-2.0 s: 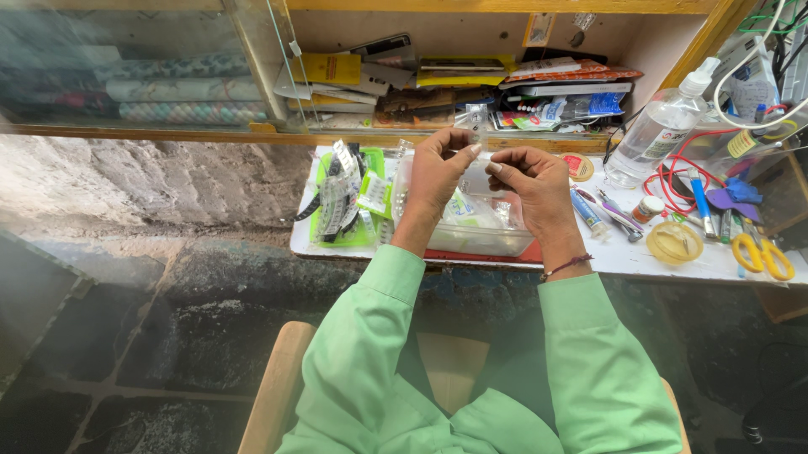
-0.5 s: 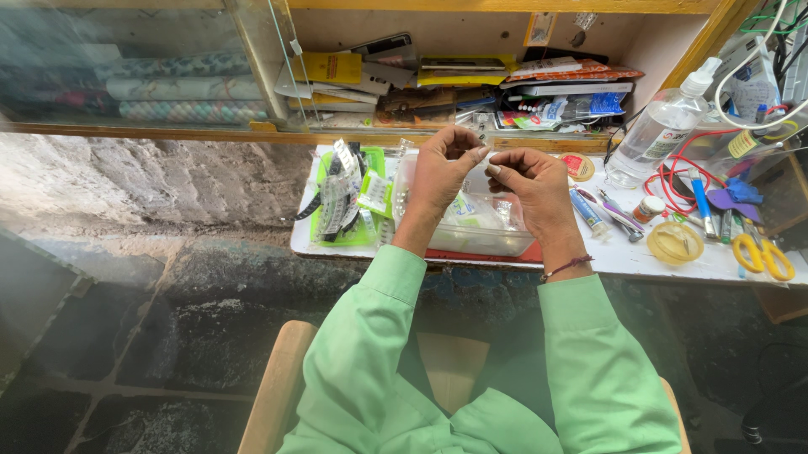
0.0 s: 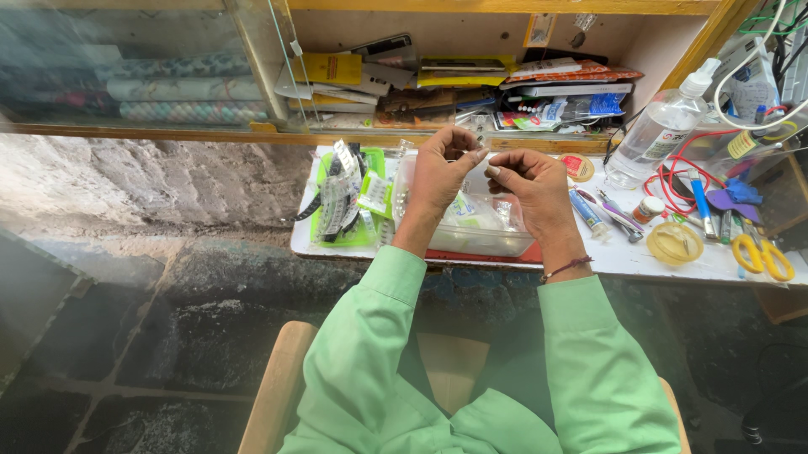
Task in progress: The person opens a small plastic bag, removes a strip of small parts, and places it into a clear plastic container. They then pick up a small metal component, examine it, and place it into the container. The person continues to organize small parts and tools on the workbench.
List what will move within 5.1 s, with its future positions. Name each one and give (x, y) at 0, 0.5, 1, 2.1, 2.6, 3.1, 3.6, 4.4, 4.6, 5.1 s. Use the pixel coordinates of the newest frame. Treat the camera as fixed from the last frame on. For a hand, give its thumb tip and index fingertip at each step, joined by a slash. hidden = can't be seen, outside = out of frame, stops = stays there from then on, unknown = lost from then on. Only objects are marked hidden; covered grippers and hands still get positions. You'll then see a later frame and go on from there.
clear strip of small metal parts: (473, 127) (475, 128) (476, 129) (478, 133) (494, 162) (492, 164) (460, 133) (448, 155) (448, 156) (453, 169)
left hand: (484, 152)/(475, 147) (485, 153)/(476, 146) (484, 153)/(474, 145) (483, 157)/(476, 136) (490, 178)/(488, 161) (493, 184)/(491, 169) (461, 143)/(470, 147) (439, 135)/(451, 147) (438, 133)/(452, 151) (449, 141)/(476, 155)
right hand: (494, 168)/(494, 161) (494, 170)/(494, 162) (495, 169)/(494, 161) (496, 168)/(493, 159) (518, 157)/(514, 143) (511, 161)/(511, 145) (512, 158)/(511, 147) (505, 162)/(503, 152) stops

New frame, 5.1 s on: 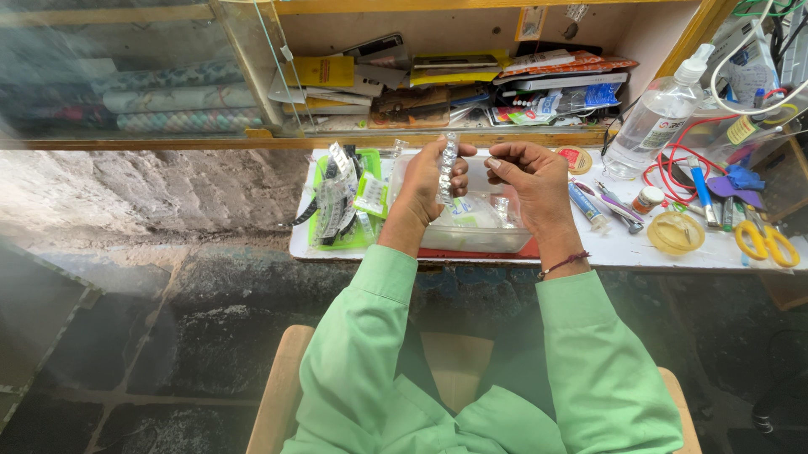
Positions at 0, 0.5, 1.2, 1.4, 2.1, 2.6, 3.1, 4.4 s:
clear strip of small metal parts: (447, 168) (453, 171) (456, 172) (456, 172) (459, 169) (465, 182) stops
left hand: (442, 139)/(470, 152) (451, 140)/(478, 159) (453, 139)/(477, 162) (453, 139)/(477, 162) (455, 140)/(478, 159) (468, 155)/(476, 161) stops

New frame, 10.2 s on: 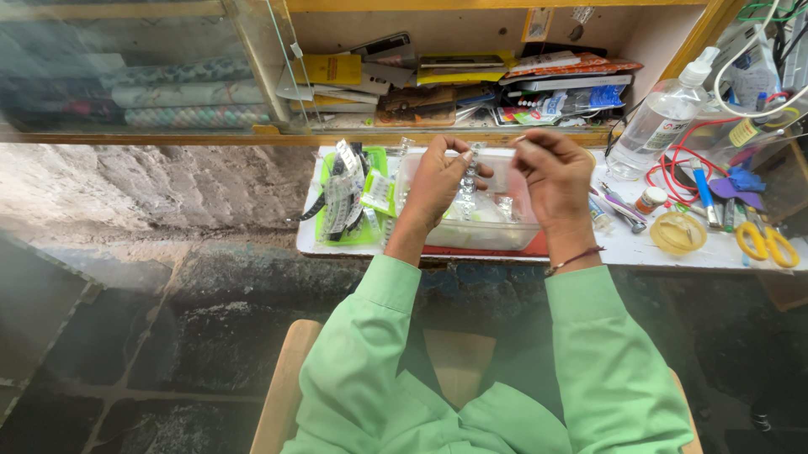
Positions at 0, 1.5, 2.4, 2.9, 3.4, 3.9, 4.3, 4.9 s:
clear strip of small metal parts: (468, 179) (476, 174) (475, 142) (477, 150) stops
left hand: (469, 153)/(467, 151) (468, 158)/(469, 152) (474, 144)/(481, 143) stops
right hand: (527, 148)/(530, 135) (500, 219)/(506, 195) (477, 156)/(479, 125) (482, 155)/(480, 133) (491, 153)/(490, 133) (489, 151)/(489, 139) (487, 153)/(488, 142) (483, 154)/(486, 139)

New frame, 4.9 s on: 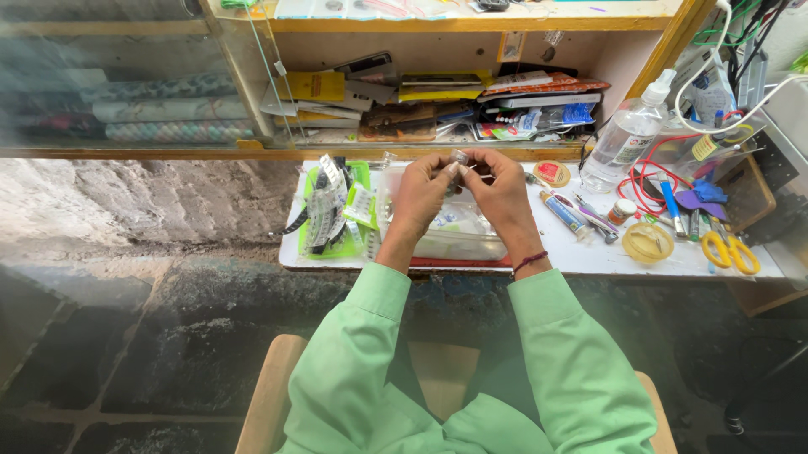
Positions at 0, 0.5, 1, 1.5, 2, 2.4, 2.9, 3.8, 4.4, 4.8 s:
clear strip of small metal parts: (457, 164) (453, 164) (453, 166) (452, 169) (449, 167) (457, 167) (462, 163) (469, 165) (531, 147) (547, 216)
left hand: (457, 164)/(462, 162) (456, 161)/(454, 167) (452, 163)/(453, 167) (450, 164)/(452, 168) (457, 166)/(453, 172) (459, 168)/(451, 168) (457, 158)/(451, 160) (464, 163)/(463, 159) (462, 197)/(441, 162) (408, 242)/(391, 219)
right hand: (463, 167)/(465, 153) (458, 168)/(462, 160) (455, 171)/(457, 161) (452, 173)/(456, 163) (456, 166)/(456, 157) (465, 163)/(461, 152) (461, 167)/(457, 154) (489, 173)/(477, 162) (537, 167)/(542, 159) (553, 242)/(548, 233)

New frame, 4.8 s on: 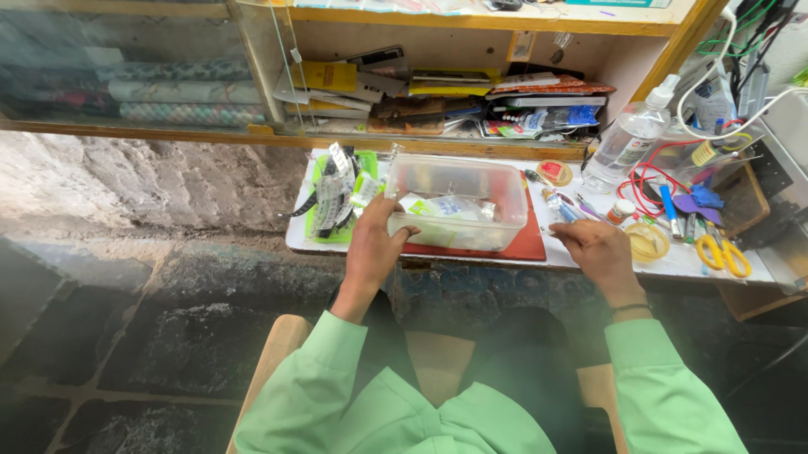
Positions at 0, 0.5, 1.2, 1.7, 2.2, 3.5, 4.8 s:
clear plastic container: (454, 204) (357, 138) (362, 149) stops
small green circuit board: hidden (458, 210) (458, 210) (460, 215) (458, 205) (467, 194) (473, 195)
left hand: (416, 229)/(400, 206) (335, 176)/(311, 168) (349, 173)/(307, 134) (460, 213)/(450, 205) (457, 197)/(448, 193) (460, 184)/(456, 178) (464, 187)/(464, 179)
right hand: (558, 236)/(554, 227) (571, 232)/(569, 211) (579, 264)/(565, 245) (511, 237)/(506, 227) (481, 202)/(479, 200) (482, 198)/(480, 193) (474, 205)/(477, 183)

